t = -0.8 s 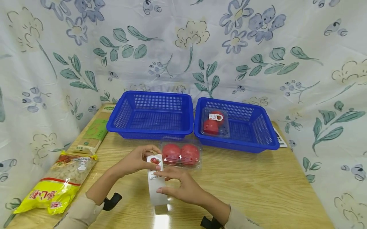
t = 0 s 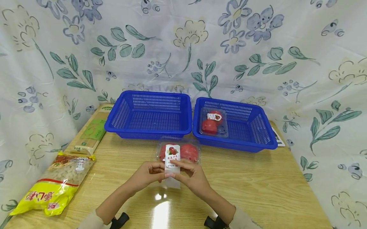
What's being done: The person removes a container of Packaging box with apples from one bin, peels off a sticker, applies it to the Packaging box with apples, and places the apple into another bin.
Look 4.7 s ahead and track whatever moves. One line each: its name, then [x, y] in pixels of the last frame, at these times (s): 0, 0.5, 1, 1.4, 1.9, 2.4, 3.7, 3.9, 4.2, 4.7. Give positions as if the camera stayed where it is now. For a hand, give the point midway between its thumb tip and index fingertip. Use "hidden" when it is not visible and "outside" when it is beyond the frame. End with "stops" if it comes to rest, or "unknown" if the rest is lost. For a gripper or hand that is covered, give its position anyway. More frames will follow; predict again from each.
white sticker with red fruit print: [173, 157] [174, 161] [180, 157] [183, 148] [179, 149] [174, 156] [178, 148] [178, 149] [177, 149] [179, 152]
white backing paper strip: [173, 170] [170, 177] [164, 170] [140, 162] [142, 166] [145, 160] stops
left hand: [165, 175] [169, 176] [158, 171] [133, 158] [143, 158] [168, 164] [168, 155] [168, 156] [168, 157] [174, 149]
right hand: [166, 168] [166, 166] [173, 159] [179, 155] [174, 155] [171, 160] [176, 143] stops

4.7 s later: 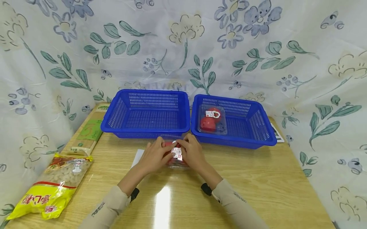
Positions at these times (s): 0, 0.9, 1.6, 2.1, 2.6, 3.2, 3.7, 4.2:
clear plastic box with two red apples: [176, 153] [176, 153] [177, 157] [177, 162] [176, 164] [175, 168] [189, 156] [230, 118]
white sticker with red fruit print: [177, 151] [176, 150] [174, 153] [173, 156] [173, 157] [172, 161] [188, 148] [228, 110]
left hand: [172, 149] [170, 143] [159, 155] [158, 154] [159, 154] [159, 156] [160, 141] [183, 128]
right hand: [175, 143] [178, 144] [189, 152] [186, 161] [182, 162] [182, 166] [198, 155] [235, 119]

